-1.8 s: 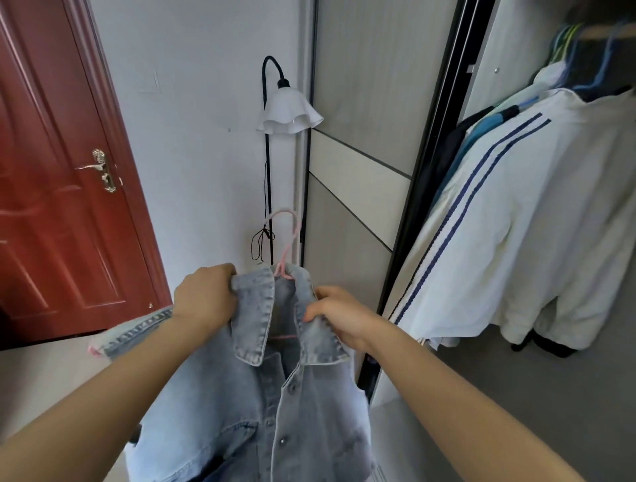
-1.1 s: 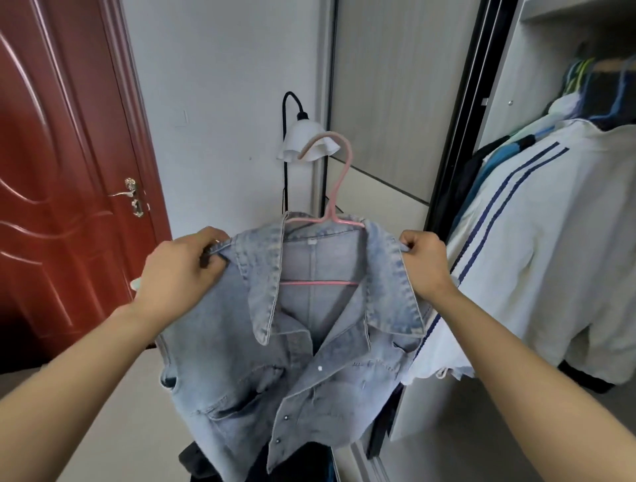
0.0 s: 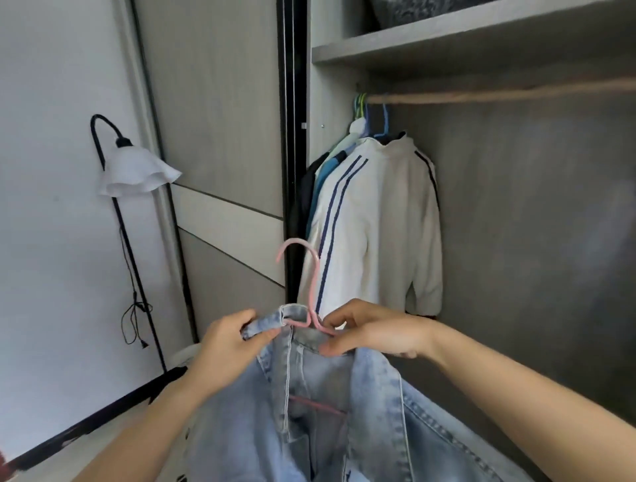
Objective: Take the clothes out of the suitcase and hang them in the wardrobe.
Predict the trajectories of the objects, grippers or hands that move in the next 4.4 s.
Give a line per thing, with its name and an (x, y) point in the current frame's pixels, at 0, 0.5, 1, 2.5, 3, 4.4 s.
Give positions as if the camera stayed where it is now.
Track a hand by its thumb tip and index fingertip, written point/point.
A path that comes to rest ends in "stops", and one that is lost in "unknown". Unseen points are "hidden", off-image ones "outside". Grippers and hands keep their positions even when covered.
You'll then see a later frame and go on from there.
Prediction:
light blue denim vest: (318, 417) (473, 338) (430, 225) (383, 229) (400, 228) (400, 228)
pale pink hanger: (312, 313) (458, 207) (462, 103) (391, 129) stops
left hand: (280, 327)/(246, 337) (411, 267)/(409, 260) (353, 181)/(351, 161) (298, 269)/(295, 252) outside outside
right hand: (316, 350)/(320, 355) (451, 240)/(453, 238) (439, 116)/(444, 128) (338, 235)/(346, 233) outside outside

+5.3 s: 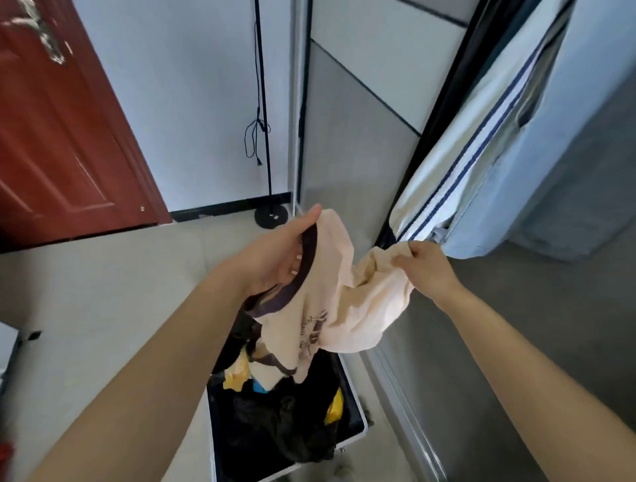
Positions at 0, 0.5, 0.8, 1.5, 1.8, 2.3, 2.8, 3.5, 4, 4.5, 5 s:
cream tank top with purple trim: (328, 298) (445, 243) (504, 218) (543, 195) (540, 201) (528, 165) (563, 199) outside outside outside (624, 123)
left hand: (324, 207)/(337, 243) (499, 128)/(482, 175) (455, 253)/(450, 242) (561, 10)/(569, 9) outside outside (507, 69)/(470, 101) outside outside outside outside
right hand: (398, 259)/(398, 267) (444, 202)/(436, 193) (549, 115)/(544, 112) (624, 145)/(619, 152) (582, 160)/(555, 170) (591, 114)/(588, 136) (616, 94)/(631, 72) outside unknown

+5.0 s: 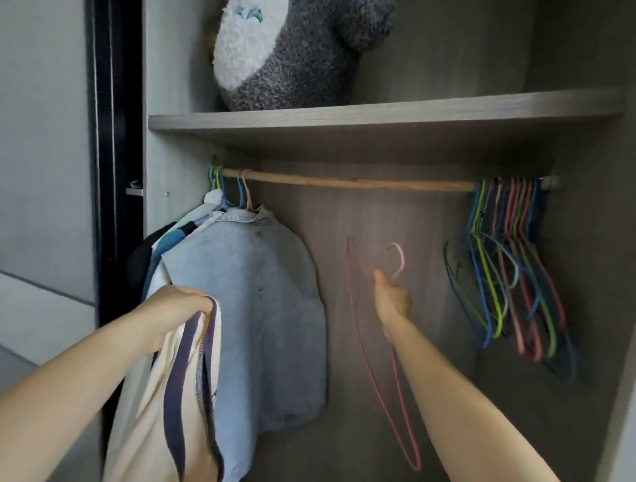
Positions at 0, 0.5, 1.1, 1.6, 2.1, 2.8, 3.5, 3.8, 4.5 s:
cream tank top with purple trim: (174, 403) (182, 458) (178, 474) (202, 465) (210, 454) (179, 460) (210, 446) (275, 479) (305, 326)
bright pink hanger: (386, 283) (316, 270) (251, 339) (244, 331) (222, 300) (211, 289) (211, 294) (241, 328) (303, 197)
left hand: (211, 313)/(208, 319) (192, 310)/(189, 319) (85, 326)/(67, 331) (54, 374)/(34, 380) (93, 343)/(80, 341) (103, 334)/(52, 361) (119, 326)/(91, 349) (175, 362)/(190, 345) (222, 272)/(221, 244)
right hand: (372, 270)/(371, 290) (317, 233)/(312, 256) (231, 326)/(243, 354) (226, 339)/(253, 357) (197, 315)/(227, 330) (192, 302)/(204, 312) (233, 317)/(233, 330) (262, 358)/(270, 369) (294, 208)/(288, 221)

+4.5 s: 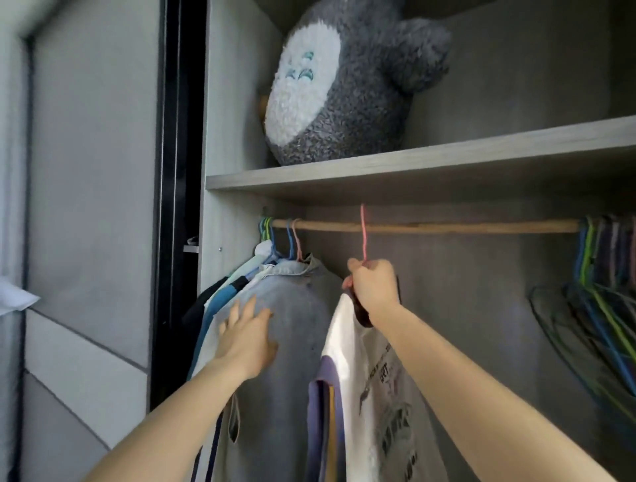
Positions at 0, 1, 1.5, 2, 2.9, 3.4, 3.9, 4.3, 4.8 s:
cream tank top with purple trim: (373, 407) (306, 364) (303, 380) stops
bright pink hanger: (365, 253) (311, 258) (307, 262) stops
left hand: (275, 337)/(273, 304) (228, 329)/(247, 306) outside unknown
right hand: (353, 263)/(347, 279) (287, 272)/(293, 277) outside/(189, 443) outside unknown

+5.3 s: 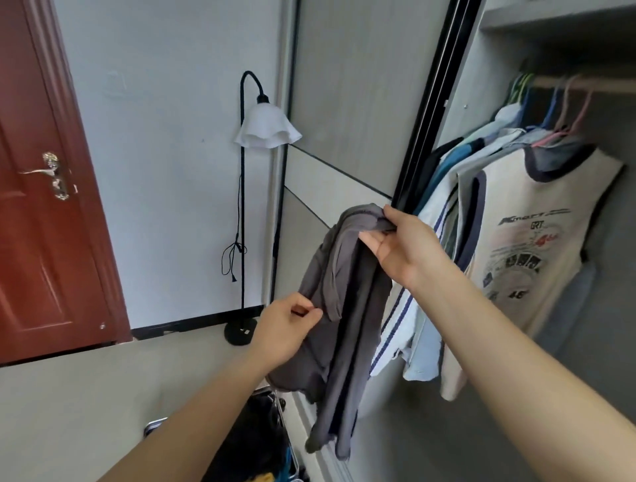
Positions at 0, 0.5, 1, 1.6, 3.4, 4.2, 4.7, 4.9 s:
dark gray T-shirt: (338, 323) (411, 331) (442, 339) (447, 344) (484, 353) (607, 316) (571, 284) (555, 281)
left hand: (321, 309)/(315, 313) (405, 297)/(379, 306) (366, 242)/(372, 243) (401, 257)/(394, 250) (416, 243)/(413, 248) (605, 197)/(584, 221) (556, 209)/(545, 219) (555, 205)/(539, 211)
right hand: (379, 211)/(366, 209) (438, 214)/(424, 209) (491, 270)/(496, 275) (497, 250)/(515, 267) (618, 314)/(611, 319) outside outside outside

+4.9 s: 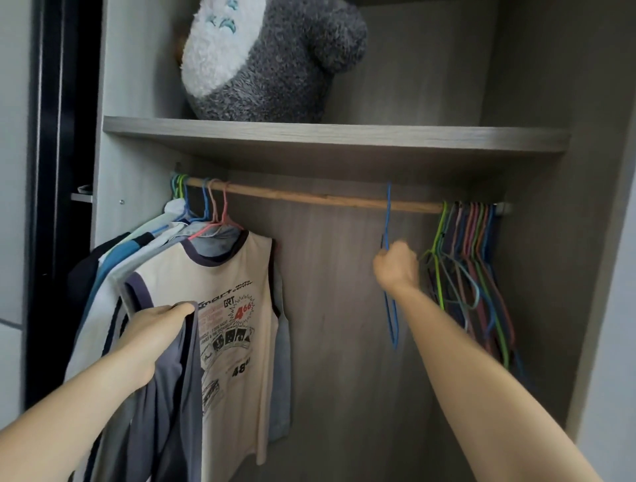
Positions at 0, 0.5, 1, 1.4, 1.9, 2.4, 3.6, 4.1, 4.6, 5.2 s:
dark gray T-shirt: (169, 407) outside outside outside outside outside outside outside (226, 471) (327, 351)
blue wire hanger: (387, 253) (327, 317) (252, 336) (226, 363) (223, 358) (223, 351) (102, 271) (152, 276) (223, 313) (299, 242)
left hand: (193, 301)/(189, 307) (163, 312)/(156, 331) (126, 301)/(129, 319) (29, 330)/(36, 340) outside outside (32, 321)/outside (83, 317)/(33, 353) (164, 361)/(124, 391) (172, 270)/(166, 241)
right hand: (385, 252)/(389, 255) (314, 305)/(312, 320) (235, 307)/(233, 321) (196, 364)/(201, 384) (200, 376)/(215, 384) (202, 383)/(237, 373) (283, 343)/(280, 333) (225, 320)/(222, 298) (231, 327)/(230, 342) (304, 250)/(307, 264)

